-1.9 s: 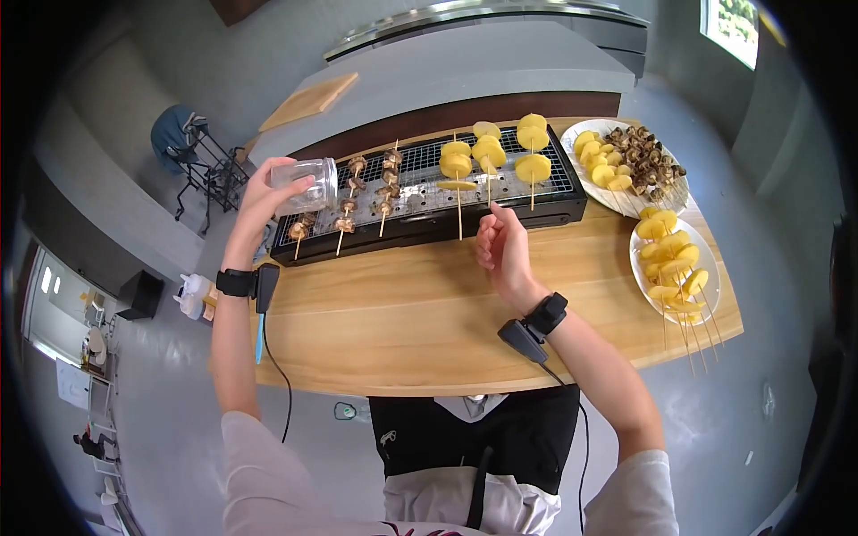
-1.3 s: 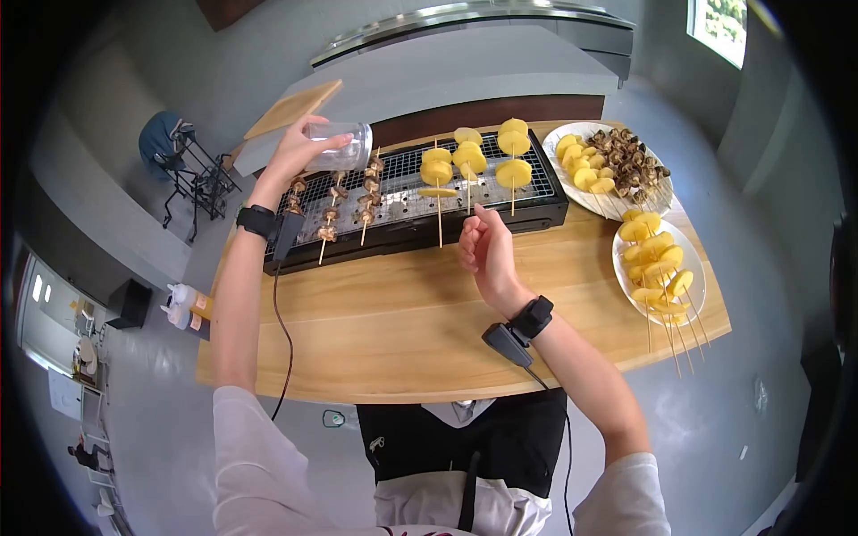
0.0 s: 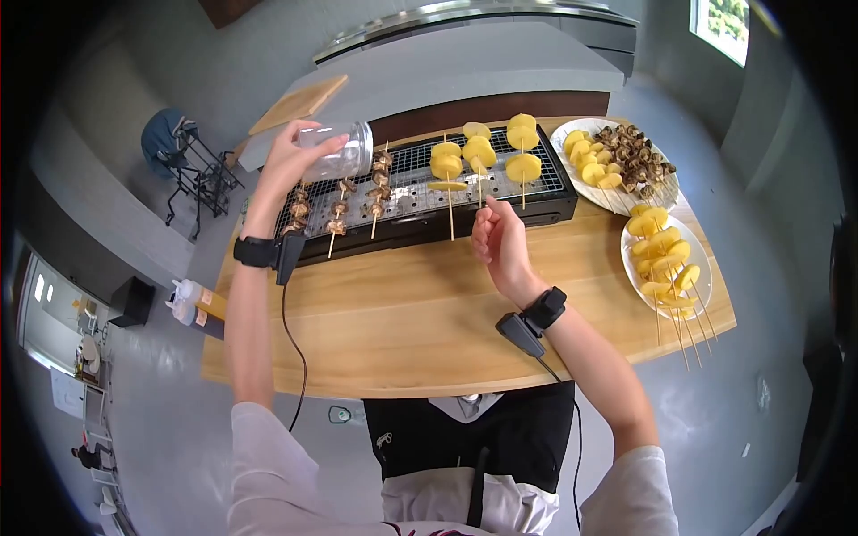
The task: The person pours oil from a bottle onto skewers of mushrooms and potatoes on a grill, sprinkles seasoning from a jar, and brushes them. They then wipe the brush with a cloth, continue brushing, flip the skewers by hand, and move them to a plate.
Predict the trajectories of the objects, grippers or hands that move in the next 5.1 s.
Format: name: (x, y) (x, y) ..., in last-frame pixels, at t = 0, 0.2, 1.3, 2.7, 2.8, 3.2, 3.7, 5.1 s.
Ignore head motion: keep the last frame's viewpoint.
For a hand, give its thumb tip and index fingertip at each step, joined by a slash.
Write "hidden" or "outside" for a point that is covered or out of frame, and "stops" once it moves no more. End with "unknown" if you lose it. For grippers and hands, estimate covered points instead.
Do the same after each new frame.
clear seasoning jar with metal lid: (337, 151) (332, 165) (427, 110) (465, 106) (450, 103) (450, 101) (458, 103) (507, 92)
left hand: (344, 139)/(318, 128) (336, 156)/(321, 141) (441, 107)/(408, 86) (477, 101)/(446, 74) (467, 104)/(438, 79) (465, 97)/(436, 77) (472, 100)/(438, 76) (520, 92)/(490, 64)
right hand: (490, 197)/(490, 221) (488, 199)/(489, 223) (487, 199)/(488, 223) (491, 196)/(473, 215) stops

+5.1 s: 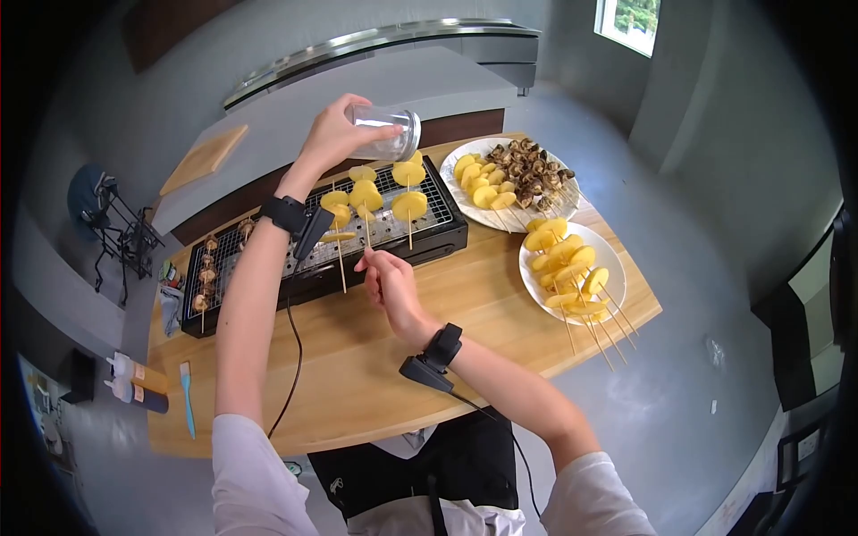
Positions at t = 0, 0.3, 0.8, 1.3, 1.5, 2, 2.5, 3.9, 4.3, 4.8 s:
clear seasoning jar with metal lid: (383, 134) (371, 163) (343, 151) (200, 265) (158, 316) (156, 334) (160, 342) stops
blue basting brush: (188, 399) (188, 399) (188, 399) (188, 399) (188, 399) (188, 399) (188, 399) (198, 304) (166, 274) (168, 255)
left hand: (395, 131)/(367, 106) (384, 161)/(362, 137) (306, 130)/(340, 142) (167, 290)/(215, 248) (146, 336)/(162, 302) (167, 329)/(149, 337) (189, 374)/(174, 373) (208, 322)/(228, 315) (241, 325)/(261, 346) (185, 330)/(212, 338)
right hand: (371, 246)/(362, 267) (370, 247)/(362, 267) (371, 246)/(362, 266) (366, 247)/(362, 267) (366, 246)/(362, 269) (358, 254)/(347, 275) (358, 258)/(346, 275) (210, 328)/(229, 338) (198, 271)/(209, 280) (174, 234)/(184, 230)

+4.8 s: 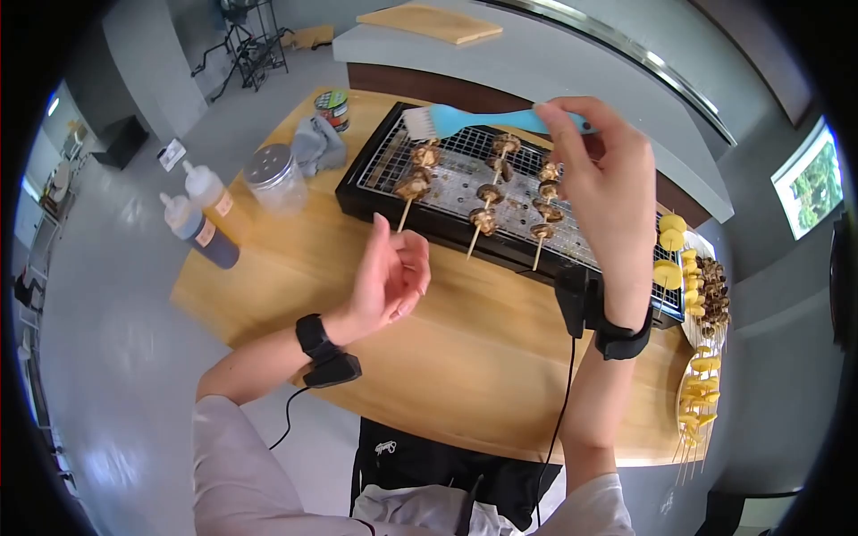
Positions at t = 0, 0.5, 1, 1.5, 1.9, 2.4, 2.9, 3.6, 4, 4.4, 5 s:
blue basting brush: (493, 121) (486, 138) (480, 155) (528, 154) (489, 158) (525, 160) (495, 170) (487, 173) (507, 185) (523, 180) (515, 154)
mushroom skewer: (422, 161) (416, 158) (415, 147) (424, 151) (430, 154) (437, 160) (439, 159) (442, 156) (444, 155) (438, 151) (436, 150)
left hand: (383, 217)/(422, 257) (414, 217)/(436, 231) (409, 211)/(424, 226) (406, 210)/(415, 233) (404, 211)/(401, 239) (408, 213)/(407, 238) (404, 210)/(401, 240) (410, 212)/(414, 239) stops
right hand: (550, 116)/(551, 120) (512, 134)/(514, 125) (517, 143)/(512, 130) (543, 154)/(536, 142) (514, 162)/(504, 144) (541, 155)/(532, 146) (529, 166)/(514, 155) (535, 160)/(516, 153) (542, 167)/(523, 157) (555, 159)/(539, 151) (547, 150)/(533, 138)

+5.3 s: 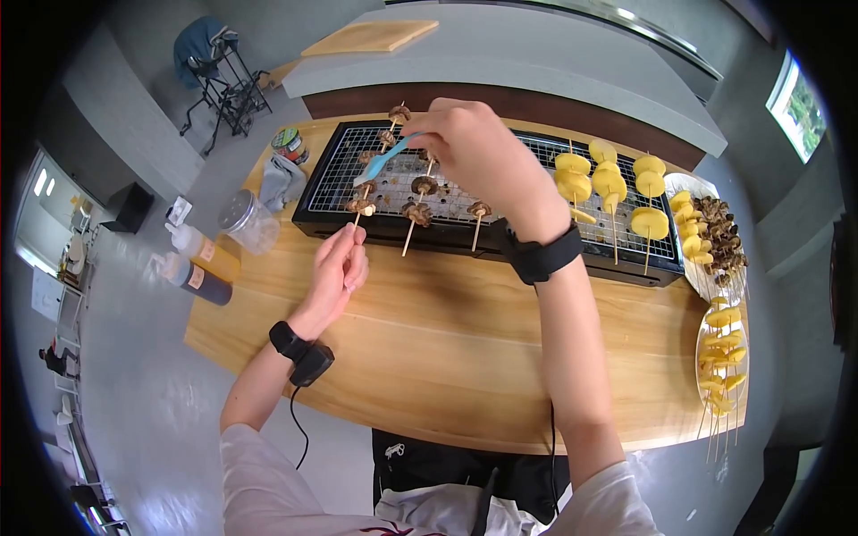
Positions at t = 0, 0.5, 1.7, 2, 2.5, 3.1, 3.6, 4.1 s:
blue basting brush: (389, 155) (401, 162) (406, 163) (411, 153) (403, 136) (425, 148) (406, 129) (418, 138)
mushroom skewer: (375, 161) (379, 161) (393, 162) (379, 158) (391, 162) (379, 155) (374, 154) (369, 150)
right hand: (432, 140)/(411, 136) (443, 137)/(430, 135) (449, 136)/(436, 130) (455, 125)/(441, 120) (445, 117)/(440, 114) (458, 127)/(450, 123) (453, 112)/(446, 108) (455, 118)/(451, 116)

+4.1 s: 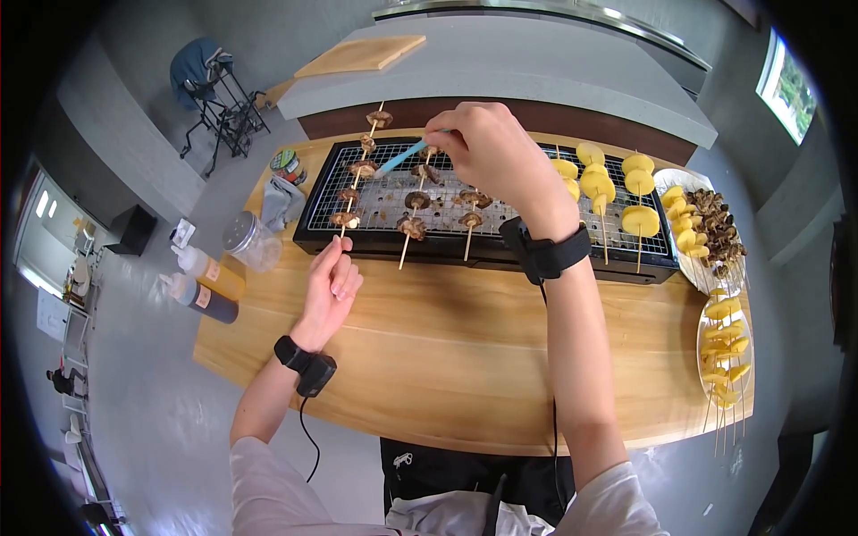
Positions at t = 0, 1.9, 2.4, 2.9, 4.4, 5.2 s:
blue basting brush: (405, 155) (395, 165) (403, 162) (417, 149) (385, 157) (374, 145)
right hand: (438, 134)/(434, 132) (410, 152)/(424, 158) (413, 148)/(423, 148) (428, 137)/(441, 150) (419, 148)/(418, 145) (400, 145)/(403, 141)

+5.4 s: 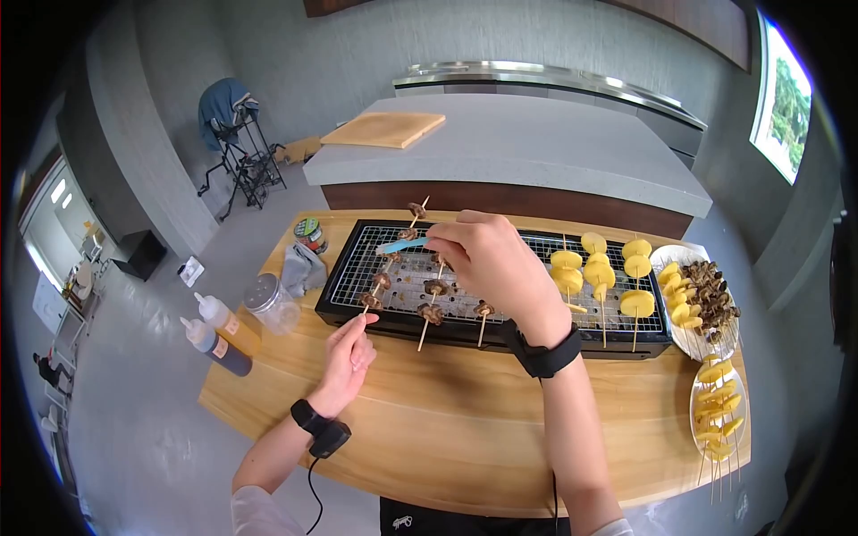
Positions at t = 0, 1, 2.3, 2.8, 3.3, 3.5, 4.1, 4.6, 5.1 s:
blue basting brush: (412, 244) (432, 224) (439, 226) (444, 230) (439, 224) (436, 225) (457, 227) (465, 192) (469, 206)
right hand: (438, 243)/(437, 238) (450, 231)/(451, 222) (466, 216)/(467, 221) (465, 218)/(464, 229) (463, 212)/(462, 222) (460, 213)/(460, 220) (473, 214)/(476, 222) (494, 191)/(492, 195) (493, 201)/(492, 200)

